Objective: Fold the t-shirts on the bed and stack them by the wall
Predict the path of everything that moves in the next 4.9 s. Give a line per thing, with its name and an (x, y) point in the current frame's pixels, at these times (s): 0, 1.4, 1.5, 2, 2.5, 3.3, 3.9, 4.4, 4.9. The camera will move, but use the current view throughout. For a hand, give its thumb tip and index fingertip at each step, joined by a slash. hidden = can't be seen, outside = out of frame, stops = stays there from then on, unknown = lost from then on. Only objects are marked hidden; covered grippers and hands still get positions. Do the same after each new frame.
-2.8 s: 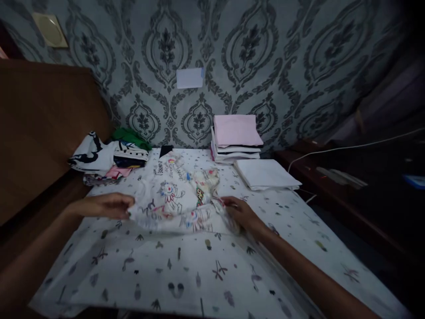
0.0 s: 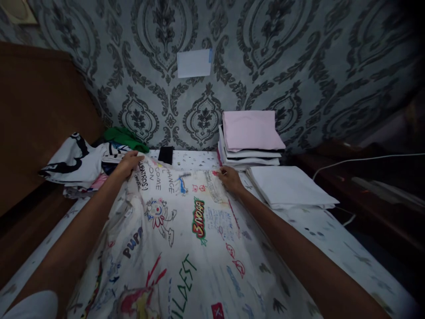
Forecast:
white t-shirt with colorful doodle print: (178, 232) (174, 226) (173, 230) (169, 236) (165, 251) (170, 241) (175, 219) (176, 220) (180, 224)
left hand: (144, 157)/(144, 158) (125, 213)/(128, 200) (129, 232)/(132, 225) (127, 309)/(137, 287) outside (94, 277)/(94, 272) (166, 191)/(168, 182) (153, 171)/(153, 170) (154, 155)/(153, 151)
right hand: (217, 173)/(219, 175) (236, 231)/(232, 220) (237, 251)/(234, 232) outside/(235, 314) outside (265, 304)/(267, 302) (182, 200)/(183, 188) (208, 172)/(206, 169) (210, 165)/(206, 161)

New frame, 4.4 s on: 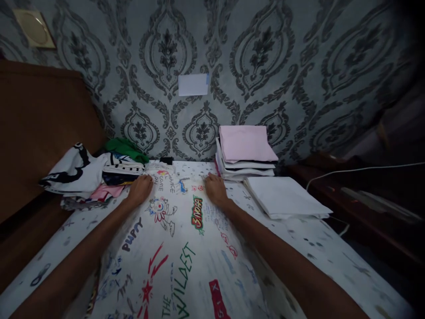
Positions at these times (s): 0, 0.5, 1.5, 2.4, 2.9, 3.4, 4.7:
white t-shirt with colorful doodle print: (176, 232) (179, 237) (173, 237) (180, 235) (178, 238) (174, 255) (169, 257)
left hand: (153, 182)/(153, 180) (154, 165)/(153, 161) (138, 209)/(136, 196) (158, 170)/(157, 165) (138, 183)/(140, 179) (135, 218)/(145, 209) (127, 192)/(136, 187)
right hand: (207, 182)/(205, 180) (209, 176)/(205, 171) (199, 206)/(201, 196) (203, 177)/(198, 173) (213, 185)/(210, 185) (217, 205)/(212, 204) (160, 231)/(158, 234)

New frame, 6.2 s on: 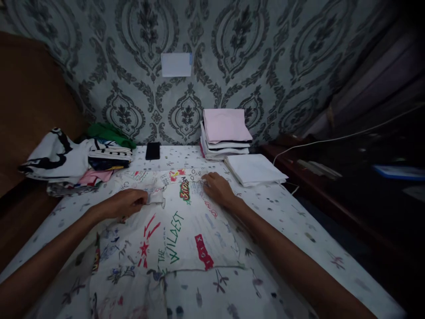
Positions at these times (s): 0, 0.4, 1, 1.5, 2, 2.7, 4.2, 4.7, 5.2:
white t-shirt with colorful doodle print: (167, 220) (168, 219) (166, 215) (168, 221) (166, 223) (163, 219) (165, 226) (165, 197) (167, 196)
left hand: (141, 206)/(141, 208) (162, 178)/(166, 179) (172, 185)/(174, 179) (171, 182)/(173, 173) (135, 180)/(127, 173) (156, 189)/(156, 179) (92, 306)/(118, 287) (123, 184)/(121, 186) (130, 191)/(127, 184)
right hand: (207, 184)/(203, 180) (211, 178)/(207, 179) (170, 176)/(171, 170) (189, 174)/(192, 164) (186, 178)/(189, 169) (163, 200)/(164, 187) (242, 259)/(231, 255) (209, 184)/(213, 189) (204, 191)/(207, 189)

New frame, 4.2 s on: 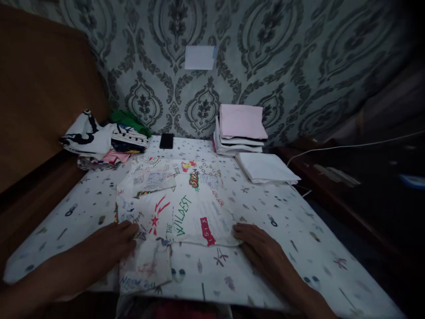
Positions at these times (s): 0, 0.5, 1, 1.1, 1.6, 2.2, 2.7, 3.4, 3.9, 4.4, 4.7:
white t-shirt with colorful doodle print: (175, 204) (177, 180) stops
left hand: (112, 256)/(132, 246) (141, 163)/(138, 166) (145, 172)/(143, 166) (145, 172)/(145, 164) (141, 157)/(140, 160) (150, 160)/(148, 154) (143, 176)/(139, 165) (140, 167)/(136, 169) (181, 181)/(182, 178) (184, 183)/(186, 176) (185, 181)/(185, 170)
right hand: (244, 240)/(233, 236) (219, 174)/(222, 179) (213, 180)/(216, 179) (213, 181)/(217, 179) (213, 180)/(216, 180) (215, 179)/(217, 182) (214, 179)/(217, 182) (214, 181)/(217, 182) (221, 183)/(220, 175) (224, 184)/(222, 176) (198, 177)/(196, 170)

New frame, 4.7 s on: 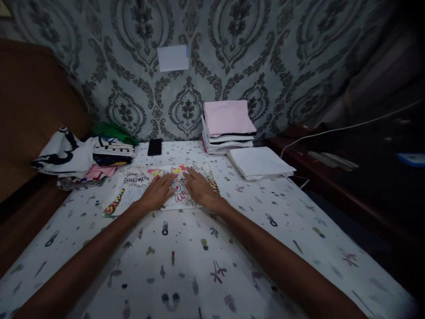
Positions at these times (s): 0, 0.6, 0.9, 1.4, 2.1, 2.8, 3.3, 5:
white t-shirt with colorful doodle print: (166, 188) (164, 189) (162, 189) (161, 188) (164, 188) (152, 186) (148, 190) (154, 185)
left hand: (174, 189)/(174, 177) (150, 188)/(152, 180) (106, 184)/(109, 186) (114, 191)/(111, 189) (153, 185)/(153, 181) (163, 159)/(169, 170) unknown
right hand: (187, 184)/(185, 175) (183, 188)/(186, 177) (184, 188)/(186, 177) (191, 182)/(192, 172) (206, 183)/(209, 181) (162, 176)/(164, 171) (147, 185)/(149, 176) (145, 202)/(145, 195)

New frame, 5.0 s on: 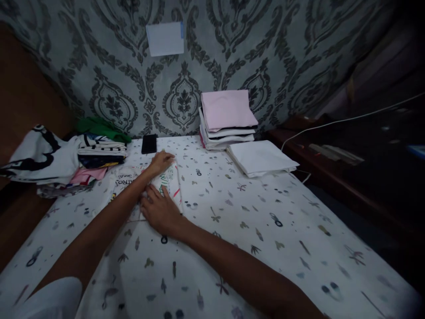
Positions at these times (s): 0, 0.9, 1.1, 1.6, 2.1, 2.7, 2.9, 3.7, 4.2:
white t-shirt with colorful doodle print: (149, 188) (144, 195) (142, 194) (144, 193) (151, 196) (144, 202) (141, 202) (145, 198) (148, 198)
right hand: (141, 207)/(140, 199) (159, 181)/(155, 175) (161, 179)/(157, 172) (171, 181)/(175, 182) (171, 176)/(179, 175) (136, 180)/(139, 175) (124, 194)/(127, 184) (117, 236)/(114, 218) (109, 254)/(114, 220)

